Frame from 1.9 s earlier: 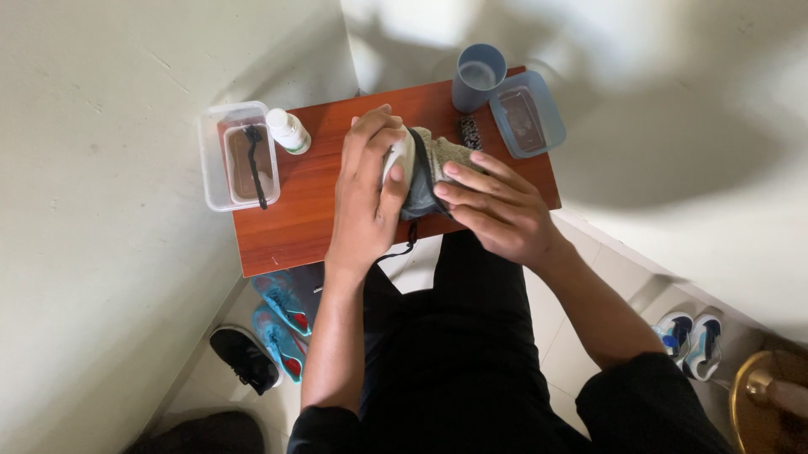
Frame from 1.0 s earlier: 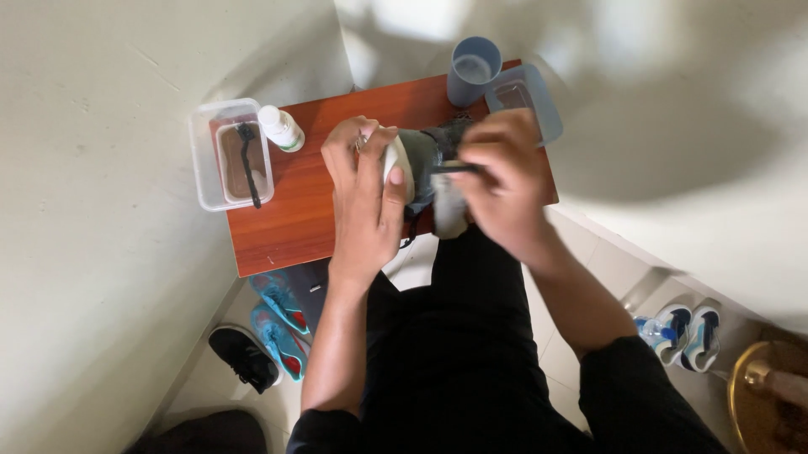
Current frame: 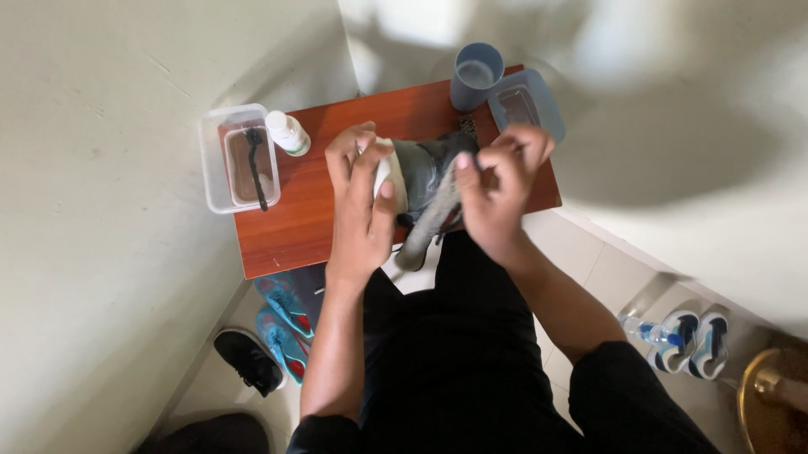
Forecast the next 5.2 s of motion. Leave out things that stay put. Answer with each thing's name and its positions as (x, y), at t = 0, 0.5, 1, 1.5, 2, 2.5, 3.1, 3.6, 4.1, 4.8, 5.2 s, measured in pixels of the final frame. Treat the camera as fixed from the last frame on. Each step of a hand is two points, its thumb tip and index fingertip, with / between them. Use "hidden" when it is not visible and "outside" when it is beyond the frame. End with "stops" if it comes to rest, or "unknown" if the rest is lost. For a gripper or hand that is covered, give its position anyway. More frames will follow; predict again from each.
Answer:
black sneaker with white sole: (420, 170) (409, 177) (335, 200) (385, 194) (391, 186) stops
grey-green cloth with black trim: (434, 212) (432, 214) (475, 190) (525, 154) (546, 110) (522, 154) (559, 153) (547, 142) (547, 132) (540, 133) (540, 133)
dark rectangular scrub brush: (467, 127) (467, 127) (467, 127) (467, 127) (467, 127) (467, 127) (467, 127) (467, 127) (467, 127) (469, 141) (518, 150)
left hand: (384, 182)/(395, 149) (382, 185)/(386, 150) (316, 226)/(243, 199) (367, 245)/(323, 213) (374, 244)/(315, 222) (490, 207)/(498, 170) (522, 214)/(525, 187) (519, 202)/(522, 175) (506, 205)/(503, 176) (490, 170)/(479, 154) (509, 174)/(504, 140)
right hand: (463, 151)/(485, 174) (434, 150)/(459, 162) (534, 135)/(539, 147) (605, 116)/(619, 133) (601, 103)/(618, 116) (517, 186)/(533, 190) (537, 200)/(543, 171) (534, 188)/(532, 155) (532, 177)/(550, 159) (465, 161)/(484, 138) (519, 153)/(549, 147)

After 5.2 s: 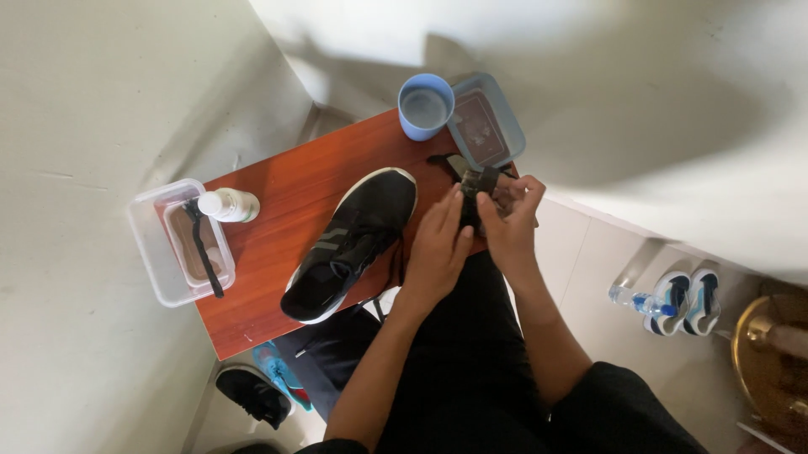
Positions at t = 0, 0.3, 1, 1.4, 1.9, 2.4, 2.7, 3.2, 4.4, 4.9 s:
black sneaker with white sole: (352, 242) (352, 242) (352, 242) (359, 230) (365, 227) (355, 234) (353, 240) stops
grey-green cloth with black trim: (486, 189) (487, 215) (493, 201) (467, 214) stops
dark rectangular scrub brush: (478, 193) (490, 158) (485, 121) (473, 179) (391, 237) (377, 229) (351, 213) (345, 215) (363, 250) (343, 225)
left hand: (471, 227)/(461, 190) (482, 216)/(472, 180) (480, 211)/(478, 187) (323, 268)/(328, 253) (322, 268)/(332, 253) (336, 272)/(328, 242) (326, 255)/(334, 252) (335, 254)/(335, 270) (321, 274)/(331, 262) (344, 269)/(320, 259)
right hand: (481, 194)/(513, 182) (488, 174)/(505, 148) (488, 123)/(502, 105) (488, 170)/(480, 164) (401, 228)/(387, 219) (388, 224)/(386, 214) (345, 215)/(356, 182) (351, 225)/(348, 195) (358, 255)/(361, 218) (349, 239)/(338, 204)

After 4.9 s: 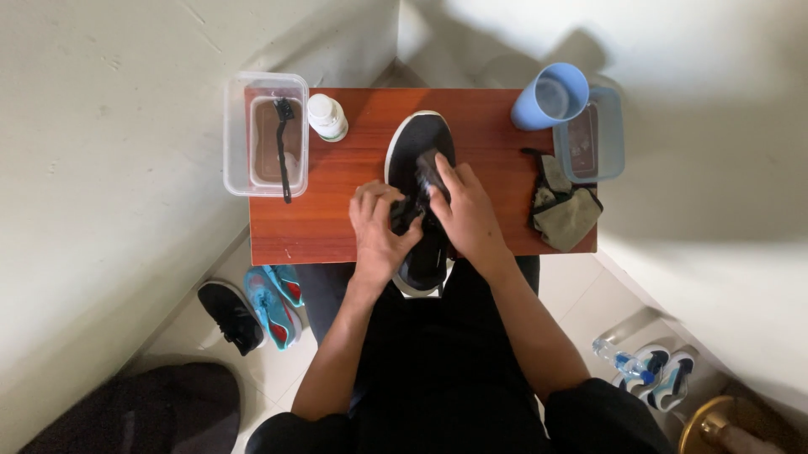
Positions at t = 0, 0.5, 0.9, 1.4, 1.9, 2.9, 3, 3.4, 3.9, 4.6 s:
black sneaker with white sole: (418, 202) (421, 202) (421, 196) (419, 198) (418, 199) (424, 193) (425, 188) (425, 186) (423, 197) (426, 196)
dark rectangular scrub brush: (431, 177) (437, 165) (436, 224) (424, 179) (417, 173) (430, 204) (422, 223) (427, 216) (440, 183) (441, 181)
left hand: (418, 219)/(404, 200) (420, 223)/(413, 221) (415, 216)/(410, 218) (413, 210)/(410, 215) (408, 207)/(412, 217) (407, 203)/(414, 213) stops
right hand: (433, 192)/(437, 155) (439, 183)/(438, 146) (441, 247)/(432, 210) (428, 201)/(426, 161) (423, 189)/(423, 152) (434, 228)/(425, 204) (419, 262)/(413, 229) (415, 253)/(417, 223) (425, 209)/(435, 178) (447, 199)/(440, 168)

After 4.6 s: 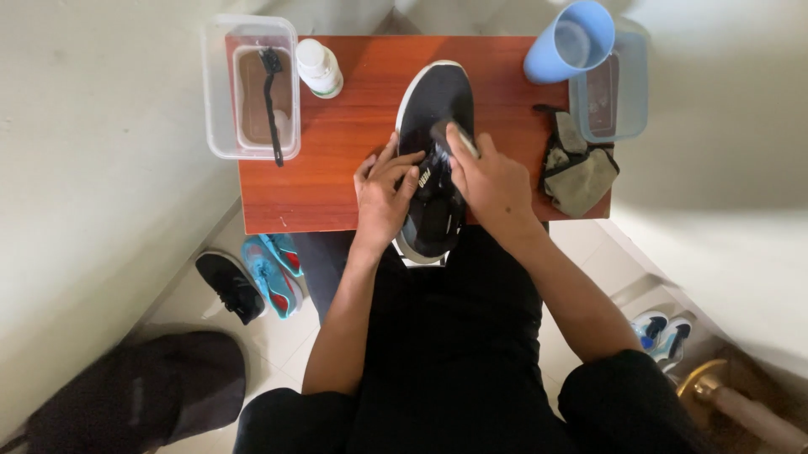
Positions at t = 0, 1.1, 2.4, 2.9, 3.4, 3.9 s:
dark rectangular scrub brush: (449, 143) (447, 179) (450, 164) (445, 123) (448, 147) (448, 181)
right hand: (455, 162)/(448, 127) (455, 203)/(446, 161) (455, 193)/(454, 149) (448, 149)/(448, 109) (455, 175)/(452, 134) (457, 205)/(452, 165)

